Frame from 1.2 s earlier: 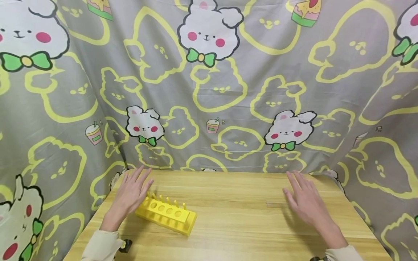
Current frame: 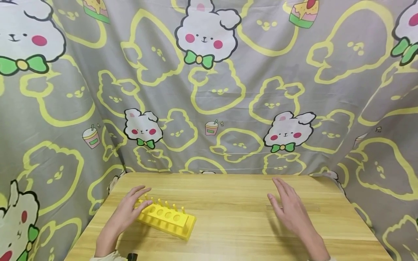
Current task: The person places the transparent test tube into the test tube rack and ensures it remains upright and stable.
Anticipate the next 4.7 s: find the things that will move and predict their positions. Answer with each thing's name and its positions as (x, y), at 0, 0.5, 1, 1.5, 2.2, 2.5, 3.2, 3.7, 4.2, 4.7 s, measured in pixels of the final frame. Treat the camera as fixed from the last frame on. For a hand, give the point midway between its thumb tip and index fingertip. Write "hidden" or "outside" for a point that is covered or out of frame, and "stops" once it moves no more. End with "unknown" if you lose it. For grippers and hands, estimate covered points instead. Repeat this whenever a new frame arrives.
left hand: (150, 196) (148, 206) (147, 210) stops
right hand: (272, 187) (266, 189) (257, 193) (247, 198) (231, 209) (223, 211) (204, 213) (186, 219) (175, 222) (171, 221)

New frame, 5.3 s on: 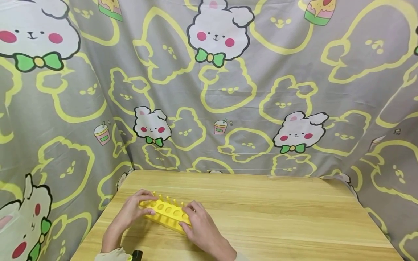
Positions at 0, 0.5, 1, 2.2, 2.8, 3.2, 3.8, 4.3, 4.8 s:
yellow test tube rack: (171, 215) (171, 214) (176, 214) (195, 214) (204, 214) (212, 213) (223, 209) (228, 202) (230, 197)
left hand: (156, 207) (157, 208) (163, 208) (180, 208) (188, 208) (196, 208) (206, 204) (212, 198) (215, 192)
right hand: (180, 219) (183, 219) (189, 218) (212, 216) (223, 215) (231, 213) (242, 208) (247, 201) (248, 195)

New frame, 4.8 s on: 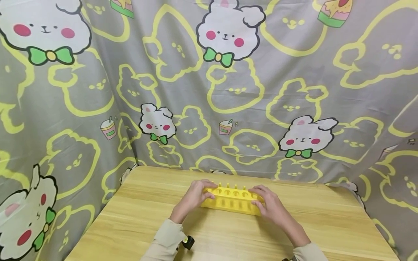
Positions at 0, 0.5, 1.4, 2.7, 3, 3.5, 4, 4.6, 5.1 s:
right hand: (251, 198) (251, 194) (251, 193) (280, 184) (283, 183) (283, 181) (287, 184) (288, 187) (290, 185)

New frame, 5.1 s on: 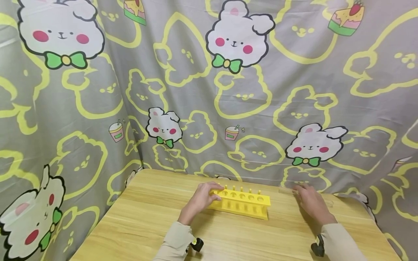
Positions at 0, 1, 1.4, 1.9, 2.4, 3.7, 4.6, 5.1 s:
transparent test tube: (305, 195) (306, 194) (306, 192) (308, 187) (306, 186) (298, 182) (286, 178) (280, 177)
right hand: (297, 193) (303, 193) (304, 189) (307, 185) (306, 182) (302, 175) (288, 173) (282, 173)

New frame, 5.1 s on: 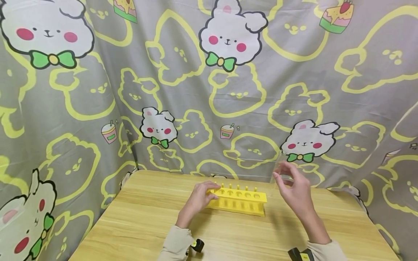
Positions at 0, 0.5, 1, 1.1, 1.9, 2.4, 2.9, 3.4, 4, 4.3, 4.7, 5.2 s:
transparent test tube: (276, 174) (269, 173) (265, 173) (265, 173) (261, 173) (258, 172) (256, 173) (254, 173) (252, 172) (251, 173) (249, 172) (247, 172)
right hand: (278, 170) (271, 170) (268, 170) (267, 170) (263, 171) (259, 170) (257, 170) (255, 170) (253, 170) (251, 170) (250, 170) (247, 170)

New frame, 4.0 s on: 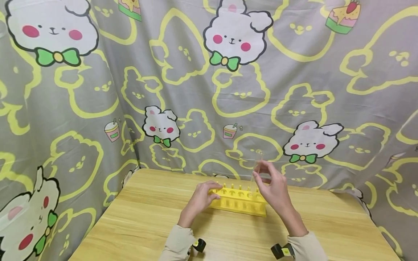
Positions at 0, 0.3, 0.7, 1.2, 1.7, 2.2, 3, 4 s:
transparent test tube: (255, 173) (254, 173) (252, 172) (250, 172) (248, 172) (245, 173) (244, 177) (243, 181)
right hand: (256, 170) (254, 170) (253, 170) (250, 170) (248, 170) (246, 171) (244, 175) (243, 178)

